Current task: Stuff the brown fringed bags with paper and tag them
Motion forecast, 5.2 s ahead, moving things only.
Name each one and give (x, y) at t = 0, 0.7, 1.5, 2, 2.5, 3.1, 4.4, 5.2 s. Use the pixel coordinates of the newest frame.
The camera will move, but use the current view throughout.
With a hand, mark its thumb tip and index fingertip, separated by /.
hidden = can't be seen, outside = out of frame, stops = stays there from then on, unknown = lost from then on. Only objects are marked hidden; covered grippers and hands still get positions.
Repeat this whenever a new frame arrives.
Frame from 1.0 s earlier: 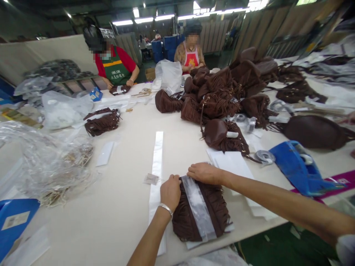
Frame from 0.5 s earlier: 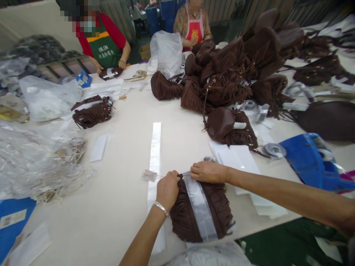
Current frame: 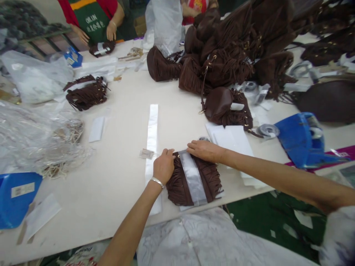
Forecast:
brown fringed bag with white paper band: (193, 178) (192, 179) (193, 180) (192, 181) (184, 172) (186, 172) (184, 183) (174, 162)
left hand: (173, 157)/(173, 153) (190, 210)/(191, 194) (185, 208)/(191, 197) (186, 206)/(189, 194) (202, 195)/(192, 180) (202, 197)/(193, 180) (169, 199)/(166, 185) (129, 175)/(132, 168)
right hand: (192, 154)/(191, 154) (214, 213)/(211, 205) (211, 208)/(210, 209) unknown

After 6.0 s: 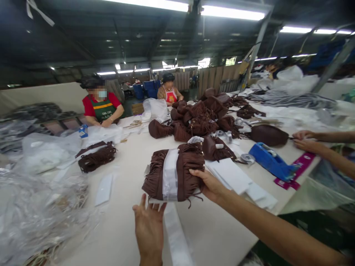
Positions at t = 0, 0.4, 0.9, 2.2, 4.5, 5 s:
brown fringed bag with white paper band: (173, 174) (153, 178) (157, 181) (216, 187) hidden (202, 192)
left hand: (136, 203)/(148, 192) (145, 192)/(142, 187) (148, 193)/(146, 187) (229, 204)/(229, 197) unknown
right hand: (190, 172)/(187, 167) (175, 163)/(167, 170) (180, 166)/(176, 171) (241, 204)/(238, 208) unknown

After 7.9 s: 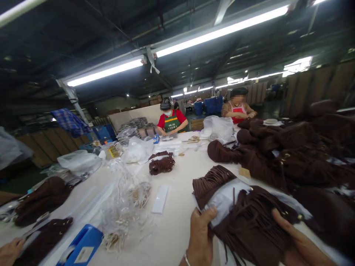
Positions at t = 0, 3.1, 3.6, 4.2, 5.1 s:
brown fringed bag with white paper band: (244, 214) (159, 157) stops
brown fringed bag with wrapped tassel: (327, 218) (313, 196) outside (288, 243) outside
right hand: (272, 215)/(255, 207) outside/(349, 180) outside outside outside/(245, 264)

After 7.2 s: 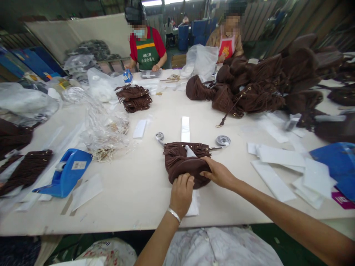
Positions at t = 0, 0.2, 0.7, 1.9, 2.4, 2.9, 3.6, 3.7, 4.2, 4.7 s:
left hand: (190, 187)/(193, 181) (184, 183)/(187, 180) (182, 184)/(186, 175) (178, 175)/(178, 175) (184, 183)/(179, 174) (181, 182)/(180, 176) (195, 174)/(191, 168) (195, 173)/(192, 169) (187, 176)/(186, 179) (191, 180)/(187, 177)
right hand: (204, 172)/(199, 161) (206, 171)/(199, 169) (189, 169)/(191, 163) (199, 176)/(190, 172) (197, 181)/(189, 173) (202, 157)/(197, 154) (201, 149)/(197, 149) (201, 150)/(197, 149) (200, 166)/(194, 162) (197, 180)/(187, 174)

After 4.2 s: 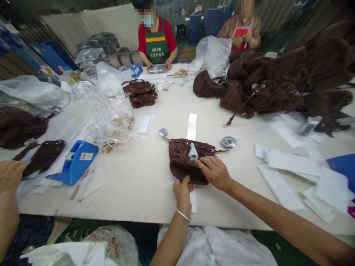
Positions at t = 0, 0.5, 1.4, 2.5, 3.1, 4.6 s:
left hand: (188, 175)/(187, 178) (191, 179)/(188, 176) (185, 179)/(188, 174) (172, 171)/(173, 165) (165, 175)/(166, 175) (197, 179)/(200, 179)
right hand: (202, 167)/(196, 162) (198, 180)/(188, 174) (200, 188)/(189, 182) (166, 140)/(172, 140) (166, 140)/(172, 139) (213, 186)/(208, 176)

